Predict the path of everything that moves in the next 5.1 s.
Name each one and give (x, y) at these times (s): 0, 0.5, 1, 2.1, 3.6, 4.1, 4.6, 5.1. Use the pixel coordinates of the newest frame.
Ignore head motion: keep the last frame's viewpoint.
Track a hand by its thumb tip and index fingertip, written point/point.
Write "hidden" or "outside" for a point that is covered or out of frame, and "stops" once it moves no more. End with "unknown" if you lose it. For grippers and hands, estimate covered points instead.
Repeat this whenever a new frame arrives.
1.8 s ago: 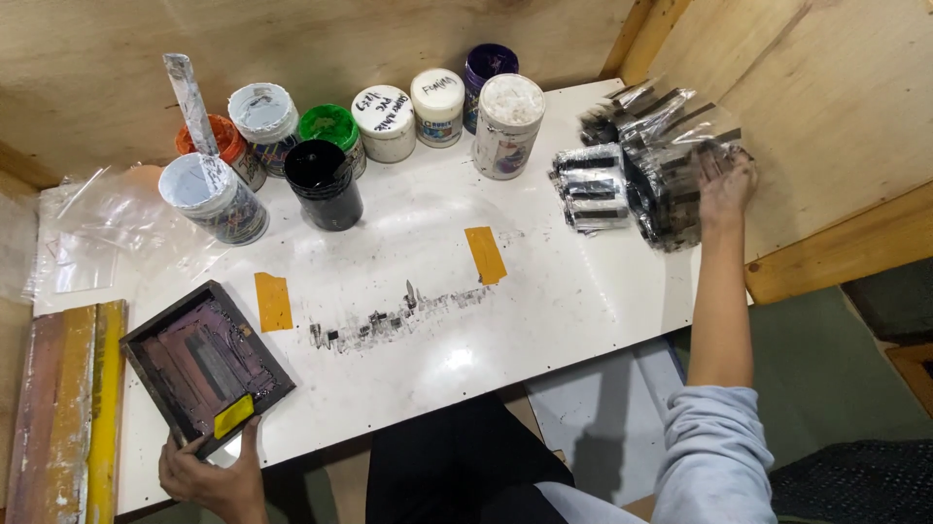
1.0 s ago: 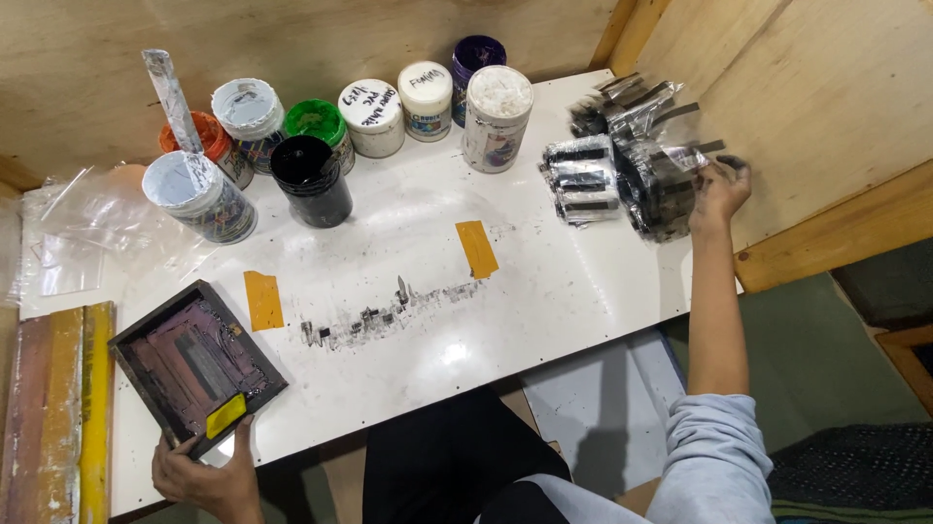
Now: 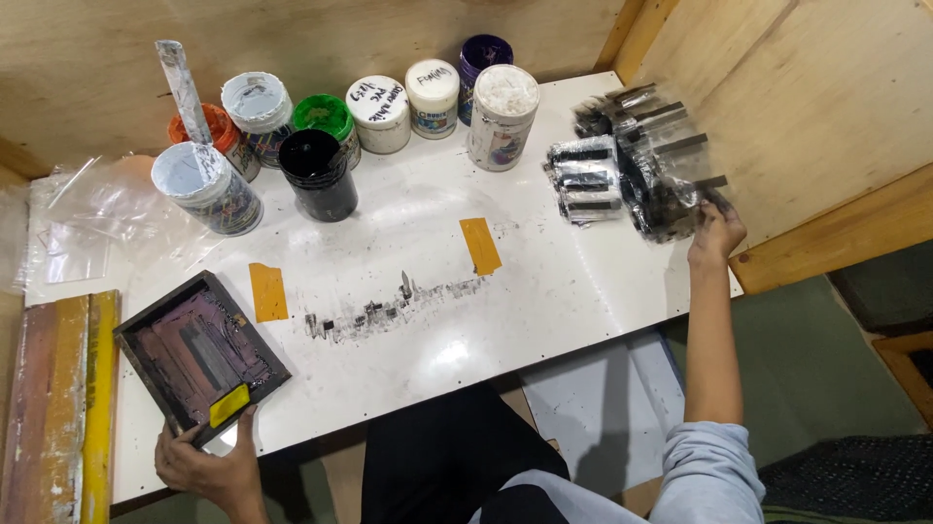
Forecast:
clear plastic bag: hidden hidden hidden hidden (127, 217) (104, 229) (373, 276) (406, 271)
left hand: (247, 411)/(173, 428) (249, 410)/(168, 427) (255, 408)/(187, 420) (108, 250)/(76, 262) (164, 238)/(162, 235) (74, 230)/(52, 224) (325, 291)/(295, 266) (375, 274)/(345, 246)
right hand: (702, 203)/(712, 192) (683, 227)/(686, 218) (550, 234)/(561, 224) (548, 235)/(547, 229) stops

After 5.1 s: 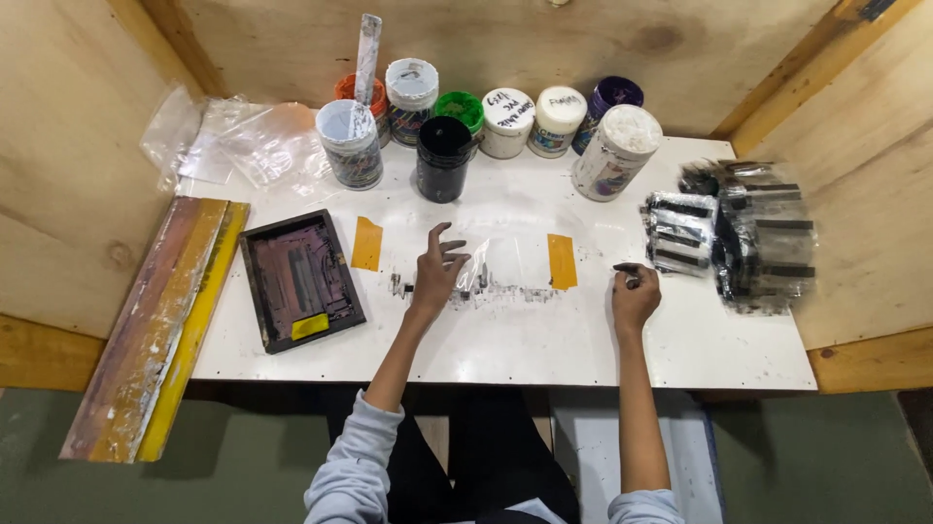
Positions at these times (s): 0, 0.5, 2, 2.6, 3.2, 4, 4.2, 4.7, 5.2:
dark wooden screen printing frame: (302, 279) (302, 279) (302, 279) (302, 279) (302, 279) (302, 279) (302, 279) (303, 277) (414, 271)
small yellow squeegee: (309, 326) (309, 326) (309, 326) (309, 326) (309, 326) (309, 326) (309, 326) (309, 326) (412, 322)
clear plastic bag: (493, 262) (494, 259) (478, 257) (475, 253) (472, 251) stops
left hand: (465, 257)/(448, 224) (453, 252)/(450, 219) (453, 253)/(456, 237) (447, 254)/(451, 238) (444, 258)/(444, 247) (410, 274)/(409, 261) (320, 325)/(276, 315) (299, 344)/(284, 339) (396, 336)/(387, 327)
right hand: (622, 273)/(625, 268) (622, 275)/(624, 269) (621, 273)/(619, 266) (513, 253)/(508, 245) (514, 260)/(513, 250) (522, 252)/(523, 247) stops

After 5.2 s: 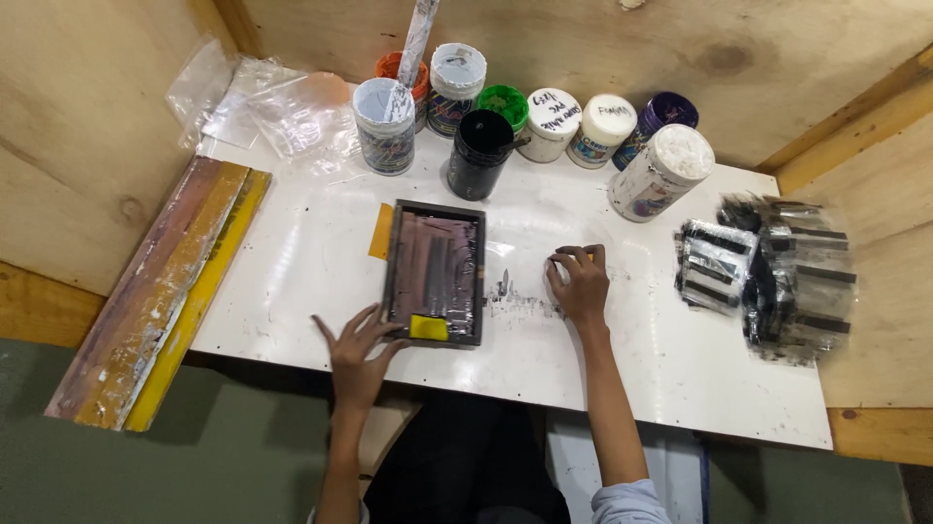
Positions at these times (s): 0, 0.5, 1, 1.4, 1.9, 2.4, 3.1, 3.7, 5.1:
dark wooden screen printing frame: (436, 274) (479, 274) stops
small yellow squeegee: (427, 327) (471, 321) (468, 319) (467, 318) (470, 296) (475, 240) stops
left hand: (408, 339)/(400, 329) (454, 331)/(444, 319) (451, 327)/(440, 315) (449, 329)/(440, 315) (466, 335)/(434, 288) (485, 331)/(433, 273) stops
right hand: (552, 263)/(552, 260) (553, 263)/(553, 261) (552, 266)/(553, 264) (482, 322)/(480, 305) (480, 302)/(480, 290) (481, 245)/(483, 239) (485, 244)/(484, 241) (492, 241)/(490, 238) (489, 245)/(480, 241)

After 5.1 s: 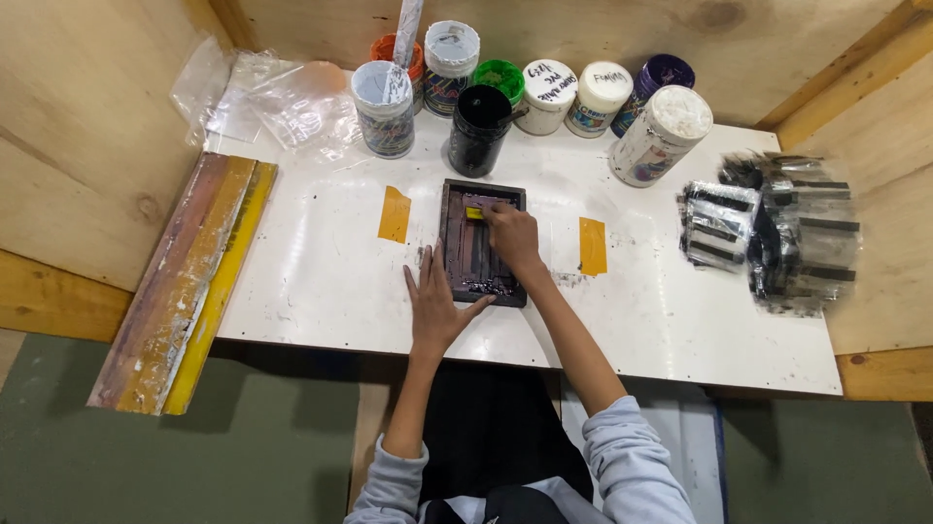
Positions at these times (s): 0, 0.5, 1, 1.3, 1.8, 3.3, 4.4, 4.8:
small yellow squeegee: (477, 213) (475, 239) (472, 253) (470, 258) (470, 269) (474, 225) (472, 267) (483, 250)
right hand: (491, 218)/(482, 214) (493, 249)/(480, 242) (493, 263)/(478, 255) (493, 268)/(477, 261) (491, 277)/(477, 274) (488, 236)/(479, 226) (490, 271)/(481, 267) (491, 260)/(491, 248)

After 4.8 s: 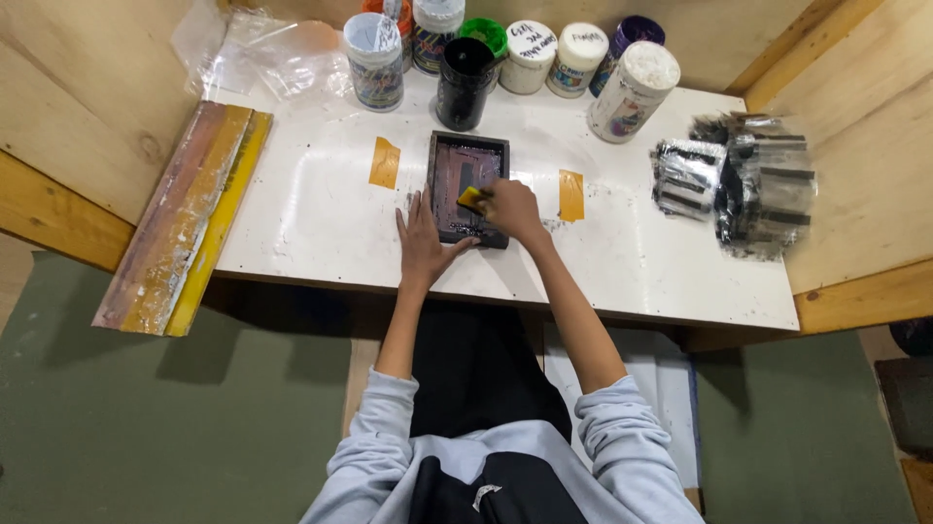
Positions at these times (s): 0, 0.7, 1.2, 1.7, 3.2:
dark wooden screen printing frame: (468, 189) (470, 187) (469, 187) (469, 185) (366, 181)
small yellow squeegee: (472, 198) (470, 168) (468, 196) (467, 215) (530, 161)
left hand: (479, 240)/(427, 186) (480, 238)/(429, 186) (480, 239)/(429, 187) (476, 240)/(428, 186) (384, 250)/(345, 233)
right hand: (480, 207)/(480, 196) (483, 173)/(478, 167) (484, 203)/(475, 194) (482, 222)/(474, 214) (531, 170)/(533, 162)

